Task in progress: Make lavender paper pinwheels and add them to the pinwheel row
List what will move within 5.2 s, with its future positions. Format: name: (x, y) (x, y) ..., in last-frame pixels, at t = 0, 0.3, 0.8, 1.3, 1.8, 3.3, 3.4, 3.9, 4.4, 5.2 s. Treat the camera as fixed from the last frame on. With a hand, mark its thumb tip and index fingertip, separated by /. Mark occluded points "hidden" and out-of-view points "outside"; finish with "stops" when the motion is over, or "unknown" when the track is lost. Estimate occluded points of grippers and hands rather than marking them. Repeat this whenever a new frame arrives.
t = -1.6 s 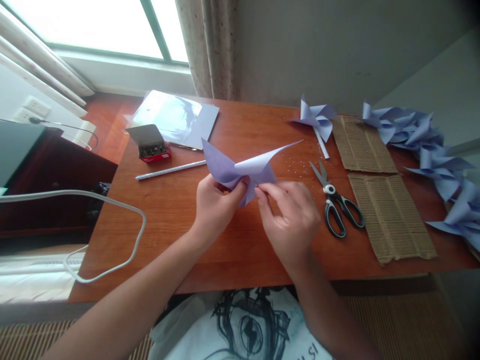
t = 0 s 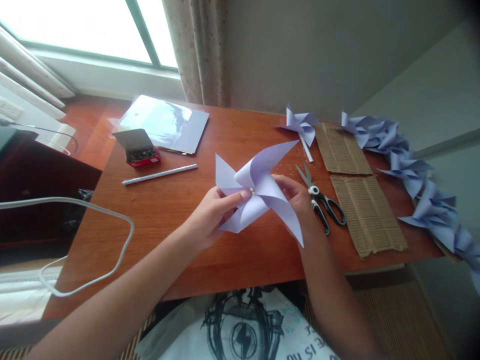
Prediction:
lavender paper pinwheel head: (253, 190) (254, 193) (275, 181) (274, 181) (243, 147) (218, 162) (215, 166) (203, 164) (110, 129) (172, 148)
rolled lavender paper stick: (160, 174) (160, 174) (160, 174) (160, 174) (160, 174) (160, 174) (160, 174) (160, 174) (160, 174) (275, 124)
left hand: (253, 194)/(254, 193) (255, 195)/(255, 198) (224, 168)/(230, 177) (214, 163)/(218, 171) (206, 160)/(203, 168) (214, 180)/(220, 163) (219, 181)/(223, 163) (210, 174)/(213, 175) (118, 136)/(118, 142) (176, 153)/(178, 159)
right hand: (263, 191)/(260, 184) (256, 195)/(255, 195) (274, 183)/(273, 189) (274, 178)/(276, 198) (235, 134)/(241, 171) (234, 162)/(231, 167) (232, 165)/(228, 169) (222, 169)/(217, 173) (203, 172)/(200, 169) (280, 147)/(272, 141)

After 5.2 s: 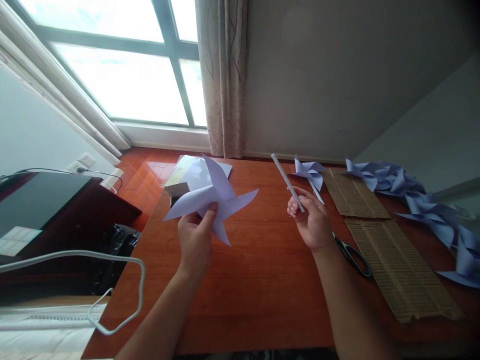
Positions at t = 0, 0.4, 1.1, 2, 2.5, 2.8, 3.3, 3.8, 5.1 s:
lavender paper pinwheel head: (212, 199) (222, 202) (233, 207) stops
rolled lavender paper stick: (288, 183) (276, 200) (287, 209) (284, 214) (279, 234) (268, 233) (258, 234) (245, 227) (251, 231)
left hand: (216, 204)/(215, 207) (226, 207)/(226, 209) (236, 211)/(235, 216) (237, 212)/(236, 215) (235, 211)/(234, 211) (237, 212)/(235, 213) (237, 213)/(236, 216) stops
right hand: (293, 197)/(287, 191) (267, 225)/(262, 222) (267, 227)/(266, 224) (267, 219)/(260, 223) (265, 236)/(250, 232) (257, 237)/(247, 218) (254, 232)/(247, 222) (248, 234)/(245, 223) (259, 225)/(252, 222)

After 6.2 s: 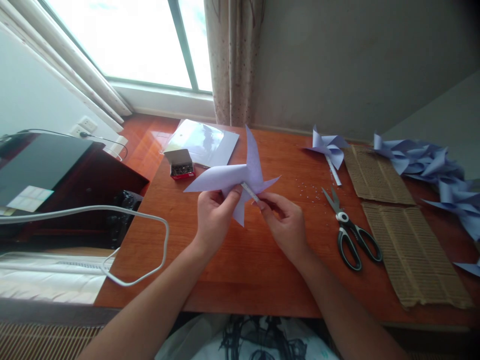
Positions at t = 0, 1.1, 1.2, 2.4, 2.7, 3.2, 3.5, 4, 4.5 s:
lavender paper pinwheel head: (241, 178) (243, 178) (244, 178) (241, 176) (242, 178) (242, 178) (243, 179) (245, 179) (276, 185)
rolled lavender paper stick: (256, 198) (257, 198) (258, 196) (256, 198) (263, 210) (262, 213) (263, 215) (262, 213) (282, 206)
black and white scissors: (347, 225) (347, 225) (347, 225) (347, 225) (347, 225) (347, 223) (347, 224) (302, 216) (324, 247)
left hand: (242, 186)/(242, 187) (254, 190)/(247, 187) (255, 191)/(247, 185) (251, 188)/(245, 188) (248, 188)/(243, 191) (248, 185)/(241, 186) (250, 186)/(242, 187) (251, 188)/(244, 190) (279, 201)/(266, 215)
right hand: (258, 203)/(254, 198) (260, 202)/(255, 197) (262, 201)/(257, 195) (262, 203)/(257, 202) (314, 214)/(309, 205) (349, 241)/(349, 223) (350, 239)/(350, 223) (304, 232)/(300, 214) (287, 214)/(287, 207)

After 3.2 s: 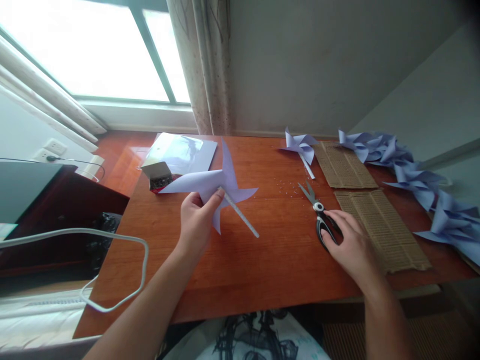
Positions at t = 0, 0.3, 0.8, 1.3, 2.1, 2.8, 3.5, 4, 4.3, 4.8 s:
lavender paper pinwheel head: (218, 184) (219, 185) (222, 185) (250, 187) (290, 180) (281, 197) (277, 200) (274, 200) (274, 200) (259, 189)
rolled lavender paper stick: (241, 214) (242, 216) (241, 215) (258, 205) (291, 240) (290, 246) (290, 248) (288, 248) (287, 247) (278, 217)
black and white scissors: (321, 213) (321, 213) (279, 212) (288, 235) stops
left hand: (224, 190)/(219, 192) (226, 190)/(220, 192) (227, 192)/(222, 196) (253, 200)/(242, 215) (293, 225)/(292, 195) (280, 201)/(274, 197) (280, 202)/(272, 200) (279, 202)/(270, 201) (279, 202)/(269, 202) (269, 190)/(259, 192)
right hand: (325, 228)/(323, 213) (326, 227)/(325, 212) (285, 226)/(279, 211) (262, 212)/(262, 206) (284, 214)/(282, 205) (282, 220)/(279, 224) (278, 225)/(279, 231) (277, 223)/(277, 231) (276, 223)/(276, 231) (280, 223)/(277, 221)

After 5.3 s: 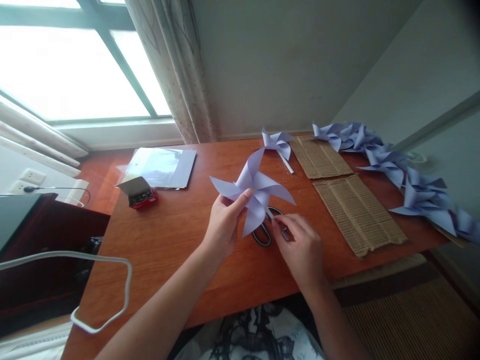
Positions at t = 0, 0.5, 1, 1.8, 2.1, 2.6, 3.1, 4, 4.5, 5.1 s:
lavender paper pinwheel head: (251, 191) (301, 188) (302, 192) stops
rolled lavender paper stick: (271, 216) (311, 211) (312, 214) (315, 221) stops
black and white scissors: (263, 219) (263, 219) (263, 219) (253, 207) (242, 211) (219, 207) (202, 208) (177, 210) (171, 211) (171, 211)
left hand: (252, 191)/(249, 189) (245, 195)/(245, 195) (240, 199)/(239, 196) (247, 212)/(247, 209) (246, 217)/(246, 212) (219, 214)/(217, 204) unknown
right hand: (276, 222)/(273, 220) (315, 217)/(313, 217) (316, 220)/(314, 220) (262, 227)/(267, 216) (255, 225)/(260, 216) (226, 231)/(227, 217) (241, 234)/(235, 222) (241, 229)/(234, 224) (230, 195)/(224, 204) (232, 198)/(220, 208)

